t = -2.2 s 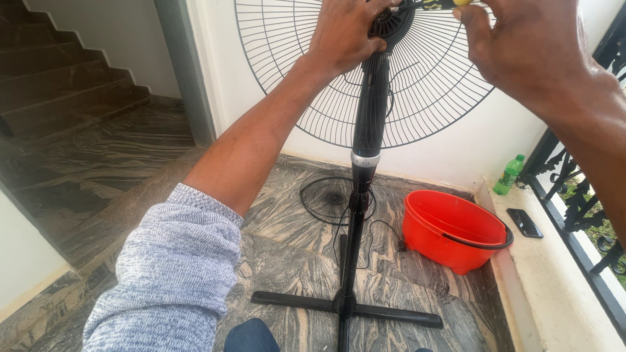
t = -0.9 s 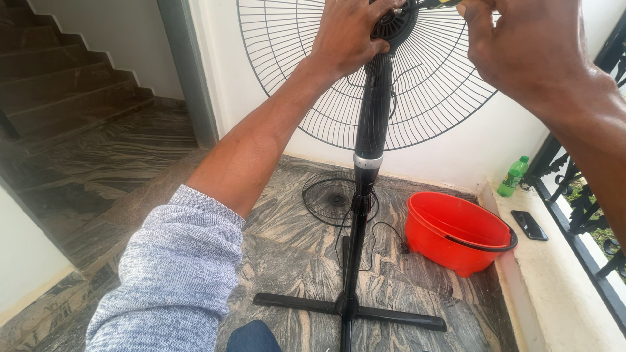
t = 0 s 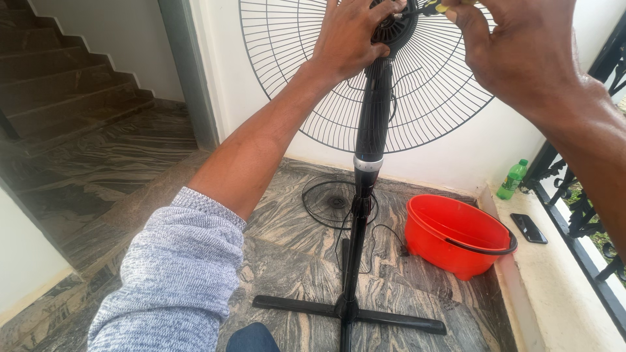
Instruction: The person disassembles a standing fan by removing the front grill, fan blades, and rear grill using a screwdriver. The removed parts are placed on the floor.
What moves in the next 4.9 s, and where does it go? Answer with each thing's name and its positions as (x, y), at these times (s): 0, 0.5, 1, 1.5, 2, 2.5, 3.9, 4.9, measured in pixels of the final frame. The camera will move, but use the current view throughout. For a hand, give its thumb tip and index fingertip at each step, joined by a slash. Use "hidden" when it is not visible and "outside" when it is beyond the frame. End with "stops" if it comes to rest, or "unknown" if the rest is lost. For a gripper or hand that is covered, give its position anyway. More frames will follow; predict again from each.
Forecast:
yellow and black screwdriver: (442, 7) (444, 6) (445, 7) (445, 5) (441, 6) (446, 8) (446, 15) (443, 51)
left hand: (391, 49)/(400, 7) (392, 48)/(399, 8) (391, 51)/(400, 8) (390, 50)/(398, 7) (390, 48)/(396, 8) (391, 49)/(397, 10) (391, 48)/(395, 13) (377, 53)/(383, 6)
right hand: (462, 16)/(464, 10) (464, 17)/(468, 11) (457, 15)/(462, 10) (462, 10)/(462, 9) (473, 21)/(471, 21) (468, 14)/(469, 17) (457, 32)/(461, 29) (446, 60)/(448, 41)

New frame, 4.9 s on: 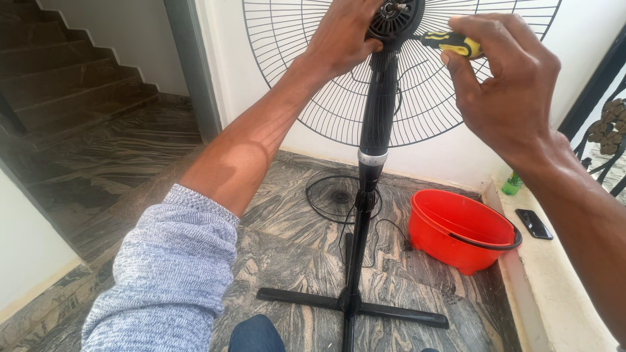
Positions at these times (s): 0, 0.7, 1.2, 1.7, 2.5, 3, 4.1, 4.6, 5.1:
yellow and black screwdriver: (448, 42) (407, 25) (410, 31) (409, 26) (392, 43) (404, 23) (398, 20) (393, 17) (391, 24)
left hand: (382, 46)/outside (383, 50)/(374, 9) (386, 48)/(368, 22) (384, 46)/(370, 21) (385, 49)/(365, 29) (384, 49)/outside (386, 16)/(392, 5) (380, 18)/(380, 4) (378, 21)/(384, 4)
right hand: (451, 51)/(454, 32) (422, 42)/(416, 35) (412, 43)/(413, 27) (408, 37)/(410, 19) (394, 43)/(384, 30) (402, 29)/(400, 14) (411, 21)/(394, 17) (393, 28)/(394, 6) (387, 31)/(386, 15)

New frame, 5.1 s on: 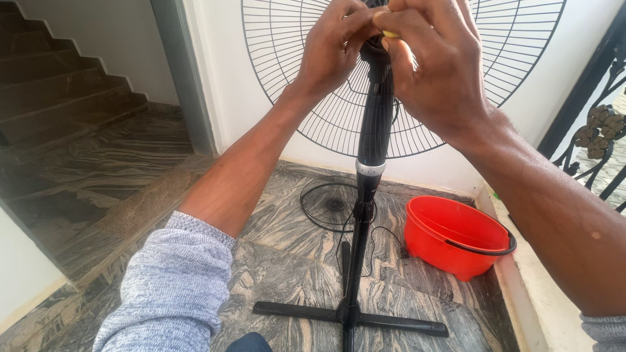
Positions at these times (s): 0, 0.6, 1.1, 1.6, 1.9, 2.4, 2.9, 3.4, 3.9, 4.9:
yellow and black screwdriver: (388, 32) (393, 39) (359, 56) (359, 62) (359, 66) (360, 62) (392, 23) (397, 23) (388, 17) hidden
left hand: (375, 28)/(381, 12) (376, 30)/(371, 17) (375, 33)/(359, 27) (366, 33)/(363, 28) (364, 35)/(368, 32) (364, 31)/(367, 27) (360, 32)/(374, 16) (368, 39)/(377, 11) (380, 29)/(373, 27) (384, 21)/(376, 15)
right hand: (384, 39)/(384, 23) (387, 51)/(391, 43) (355, 87)/(348, 72) (354, 85)/(356, 65) (347, 90)/(360, 69) (349, 83)/(367, 66) (385, 38)/(392, 31) (400, 39)/(388, 15) (394, 34)/(400, 17) (388, 28)/(394, 27)

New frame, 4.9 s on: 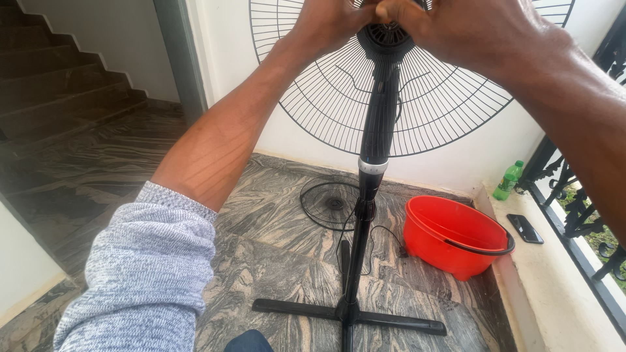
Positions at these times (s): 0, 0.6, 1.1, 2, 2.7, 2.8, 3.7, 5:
left hand: (386, 10)/(378, 5) (386, 9)/(378, 8) (385, 6)/(377, 4) (384, 3)/(381, 8) (374, 8)/(370, 10) (377, 12)/(370, 13) stops
right hand: (390, 15)/(396, 14) outside/(414, 10) outside/(405, 9) outside/(387, 3) (390, 16)/(400, 11) (394, 4)/(400, 16) (400, 16)/(396, 5) (437, 3)/(437, 23)

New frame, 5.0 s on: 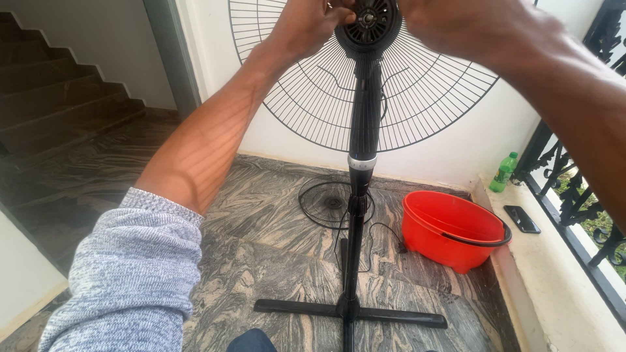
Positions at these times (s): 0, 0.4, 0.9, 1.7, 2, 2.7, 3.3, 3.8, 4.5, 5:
yellow and black screwdriver: hidden (469, 35) (370, 220) (397, 160) (411, 48) (389, 26) (386, 18) (387, 24) (362, 48) (351, 26)
black standing fan with wire grill: (365, 110) (367, 112) (351, 113) (325, 115) (323, 113) (319, 117) (320, 116) (310, 111) (321, 112) (321, 112)
left hand: (350, 12)/(351, 7) (362, 51)/(352, 34) unknown
right hand: outside/(410, 17) (522, 30)/(528, 45) (361, 197)/(362, 187) (397, 150)/(407, 142) (402, 56)/(417, 34) (380, 32)/(389, 17) (380, 26)/(386, 11) (382, 32)/(386, 15) (358, 56)/(363, 37) (351, 34)/(350, 19)

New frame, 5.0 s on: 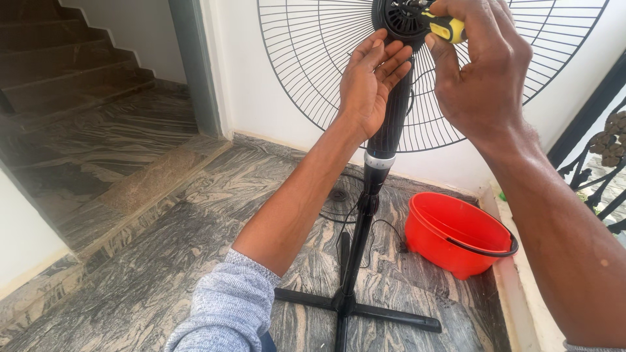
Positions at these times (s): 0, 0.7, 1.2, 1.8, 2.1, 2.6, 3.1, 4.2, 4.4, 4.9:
yellow and black screwdriver: (439, 25) (437, 25) (430, 21) (439, 31) (442, 26) (445, 20) (451, 16) (448, 17) (439, 23) (444, 26)
left hand: (377, 45)/(383, 31) (378, 46)/(387, 34) (378, 45)/(387, 36) (378, 49)/(388, 39) (379, 48)/(390, 38) (383, 47)/(394, 38) unknown
right hand: (436, 34)/(441, 18) (433, 30)/(431, 18) (431, 28)/(429, 14) (443, 39)/(438, 29) (434, 24)/(435, 19) (442, 21)/(444, 12) (439, 18)/(451, 7) (435, 21)/(449, 9) (431, 25)/(454, 5) (442, 26)/(456, 8)

